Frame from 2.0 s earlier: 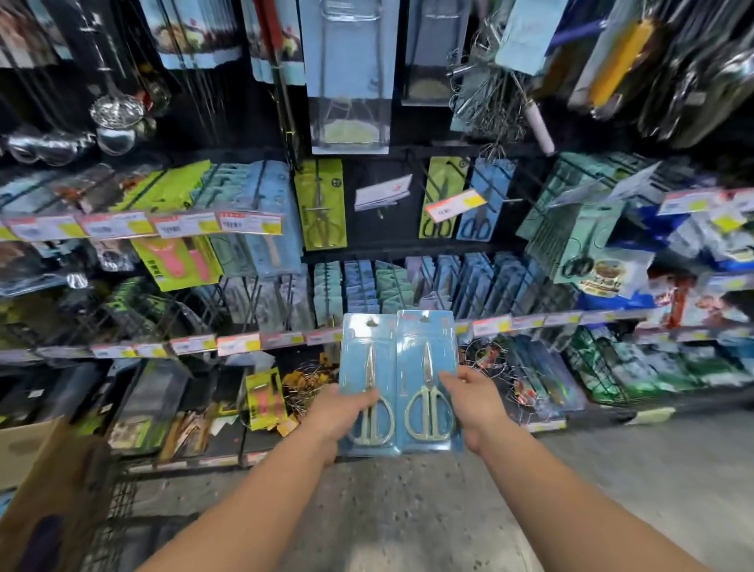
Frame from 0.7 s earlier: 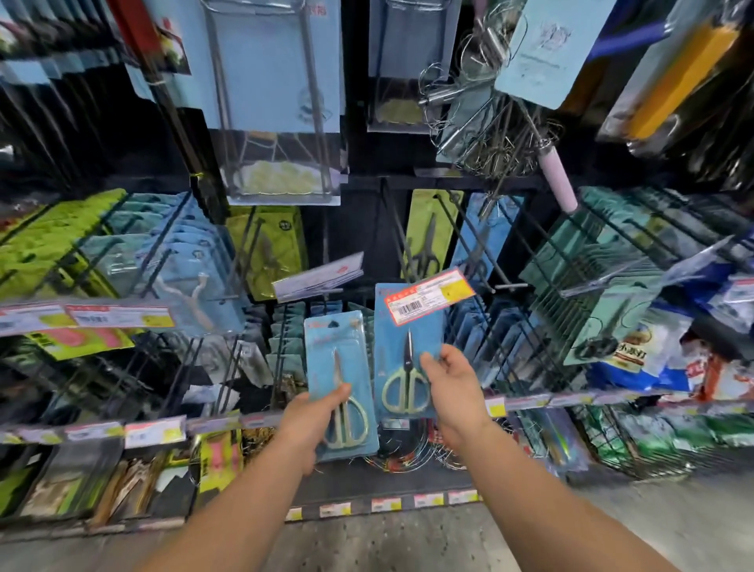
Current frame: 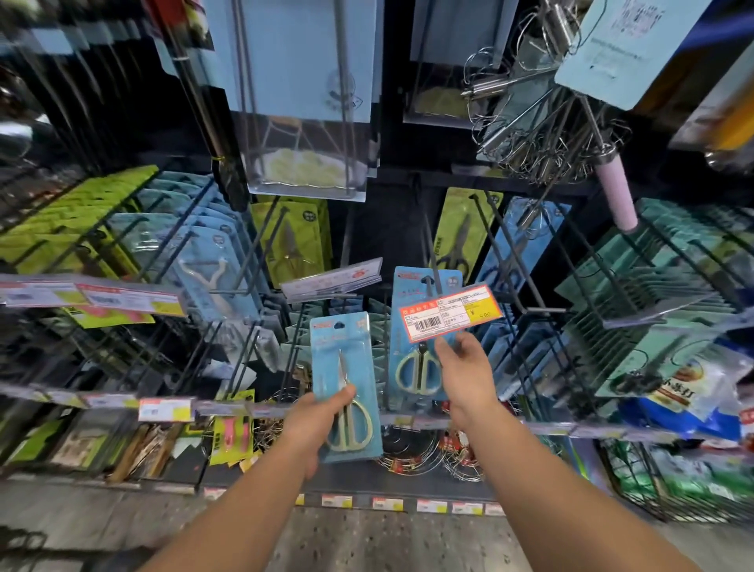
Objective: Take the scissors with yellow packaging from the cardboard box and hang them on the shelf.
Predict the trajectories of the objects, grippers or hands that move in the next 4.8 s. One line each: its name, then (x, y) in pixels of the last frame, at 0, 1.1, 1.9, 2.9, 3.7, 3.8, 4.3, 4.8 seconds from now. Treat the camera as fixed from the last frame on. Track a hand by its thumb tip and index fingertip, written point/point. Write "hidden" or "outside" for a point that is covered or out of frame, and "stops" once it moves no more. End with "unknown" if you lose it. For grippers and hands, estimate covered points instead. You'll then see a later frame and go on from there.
pale-handled scissors in blue pack: (422, 340) (436, 299) (436, 299) (436, 299) hidden hidden hidden hidden
pale-handled scissors in blue pack: (345, 387) (403, 388) (422, 361) (417, 299) hidden hidden hidden hidden
left hand: (355, 386)/(350, 399) (395, 411)/(393, 399) (415, 374)/(409, 366) (386, 388)/(363, 357) outside outside outside outside
right hand: (437, 339)/(437, 336) (416, 418)/(408, 410) (439, 378)/(429, 372) (417, 375)/(429, 353) outside outside outside outside

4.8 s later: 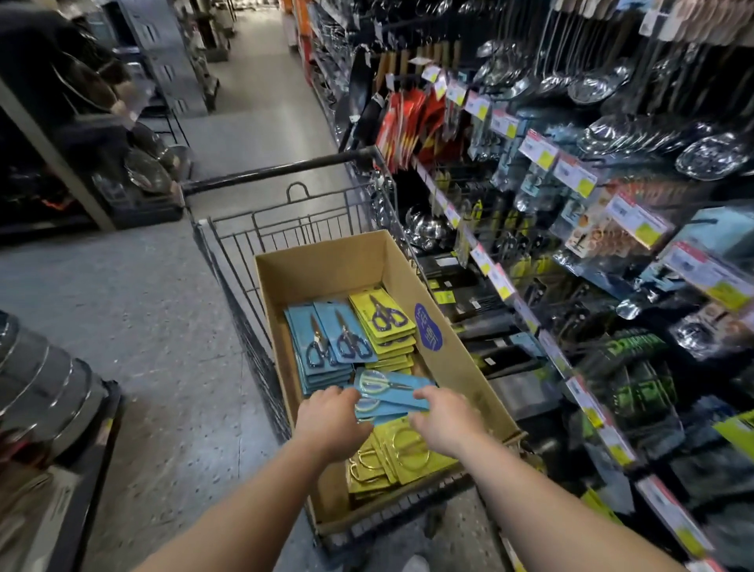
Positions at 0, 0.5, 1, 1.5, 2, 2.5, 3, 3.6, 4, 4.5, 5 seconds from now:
pale-handled scissors in blue pack: (392, 388) (392, 388) (392, 388) (403, 395) (406, 432) (405, 432) (414, 399) (568, 506) outside hidden hidden
pale-handled scissors in blue pack: hidden hidden hidden hidden (391, 386) (391, 390) (376, 366) (514, 429) outside outside outside
left hand: (375, 418)/(361, 391) (372, 389)/(365, 371) (373, 394)/(377, 379) (390, 410)/(385, 384) (385, 404)/(371, 377) (382, 407)/(370, 394) (375, 380)/(369, 378) (512, 442)/(502, 431) outside unknown
right hand: (408, 410)/(411, 389) (411, 389)/(416, 379) (403, 408)/(411, 406) (404, 393)/(401, 400) (412, 423)/(414, 423) (407, 422)/(410, 421) (419, 394)/(418, 389) (572, 498)/(579, 500) outside unknown

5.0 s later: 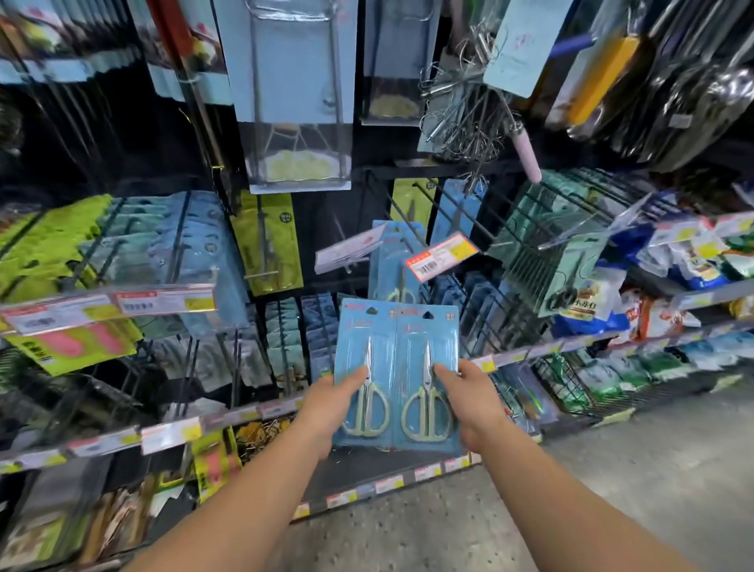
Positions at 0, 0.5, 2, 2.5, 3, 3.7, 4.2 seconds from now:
pale-handled scissors in blue pack: (425, 375) (421, 330) (416, 248) (416, 248) hidden hidden hidden
pale-handled scissors in blue pack: (365, 372) (358, 348) (413, 335) (420, 321) (415, 304) (406, 277) hidden
left hand: (366, 360)/(350, 368) (357, 330)/(338, 347) (407, 344)/(405, 344) (416, 324)/(414, 328) (405, 315)/(404, 317) (376, 387)/(346, 379) outside
right hand: (436, 365)/(432, 368) (426, 320)/(420, 321) (425, 339)/(416, 336) (432, 314)/(426, 316) (427, 295)/(420, 297) (380, 375)/(372, 360) outside

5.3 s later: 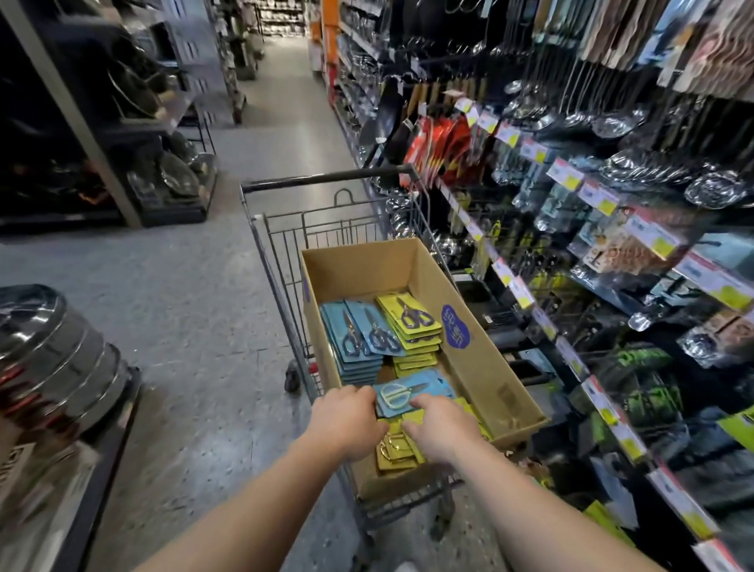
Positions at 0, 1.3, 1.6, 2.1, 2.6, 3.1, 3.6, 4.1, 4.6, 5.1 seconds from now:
pale-handled scissors in blue pack: (412, 392) (412, 392) (418, 395) (423, 378) (435, 424) (436, 424) (443, 396) (504, 395) outside hidden
pale-handled scissors in blue pack: hidden hidden hidden hidden (421, 386) (422, 387) (419, 361) (467, 355) outside outside
left hand: (392, 419)/(373, 394) (405, 392)/(397, 380) (403, 403)/(397, 385) (411, 375)/(412, 373) (409, 388)/(405, 380) (410, 397)/(406, 382) (415, 366)/(407, 359) (465, 359)/(458, 355) outside outside
right hand: (400, 417)/(407, 397) (427, 405)/(435, 405) (432, 410)/(438, 412) (429, 382)/(432, 395) (440, 414)/(443, 422) (440, 418)/(445, 426) (445, 399)/(446, 399) (504, 395)/(506, 393) outside unknown

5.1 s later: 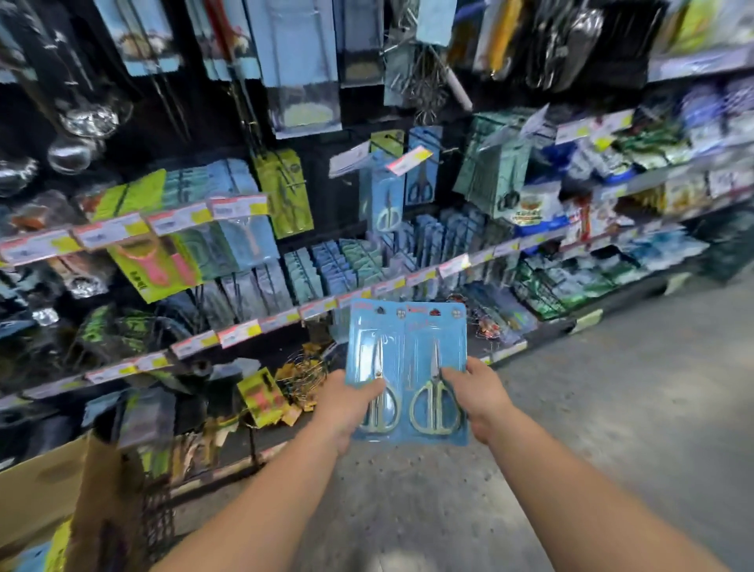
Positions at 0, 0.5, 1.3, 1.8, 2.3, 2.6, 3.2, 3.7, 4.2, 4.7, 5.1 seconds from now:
pale-handled scissors in blue pack: (435, 372) (439, 317) (399, 250) (402, 218) (407, 207) (402, 206) (392, 177) hidden hidden hidden hidden
pale-handled scissors in blue pack: (377, 369) (389, 315) (360, 258) (356, 248) (365, 244) (364, 244) (388, 233) (404, 220) (400, 214) (390, 206) (390, 206)
left hand: (386, 380)/(373, 377) (396, 322)/(386, 319) (367, 255)/(357, 259) (357, 228)/(339, 251) (368, 224)/(358, 247) (364, 227)/(363, 246) (388, 240)/(386, 240) (403, 224)/(402, 221) (406, 225)/(398, 222) (393, 250)/(371, 247) (334, 300)/(309, 308)
right hand: (440, 370)/(437, 366) (448, 320)/(444, 314) (406, 253)/(403, 253) (407, 211)/(405, 222) (410, 203)/(408, 212) (406, 200)/(406, 211) (397, 236)/(393, 235) (413, 225)/(407, 224) (409, 216)/(408, 217) (401, 252)/(394, 244) (334, 302)/(327, 299)

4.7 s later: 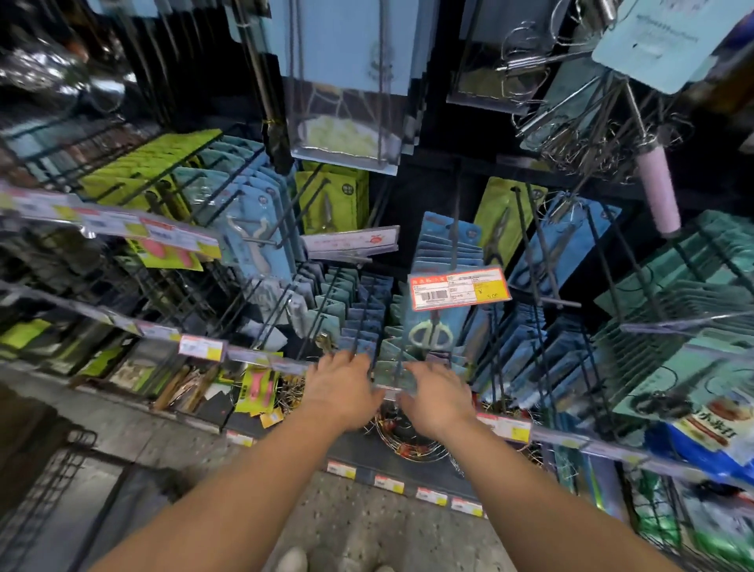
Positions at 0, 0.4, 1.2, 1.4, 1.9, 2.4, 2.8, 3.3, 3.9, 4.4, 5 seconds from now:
left hand: (384, 384)/(368, 352) (232, 425)/(213, 405) outside outside outside outside outside outside outside outside outside
right hand: (398, 391)/(406, 362) (237, 423)/(249, 402) outside outside outside outside outside outside outside outside outside

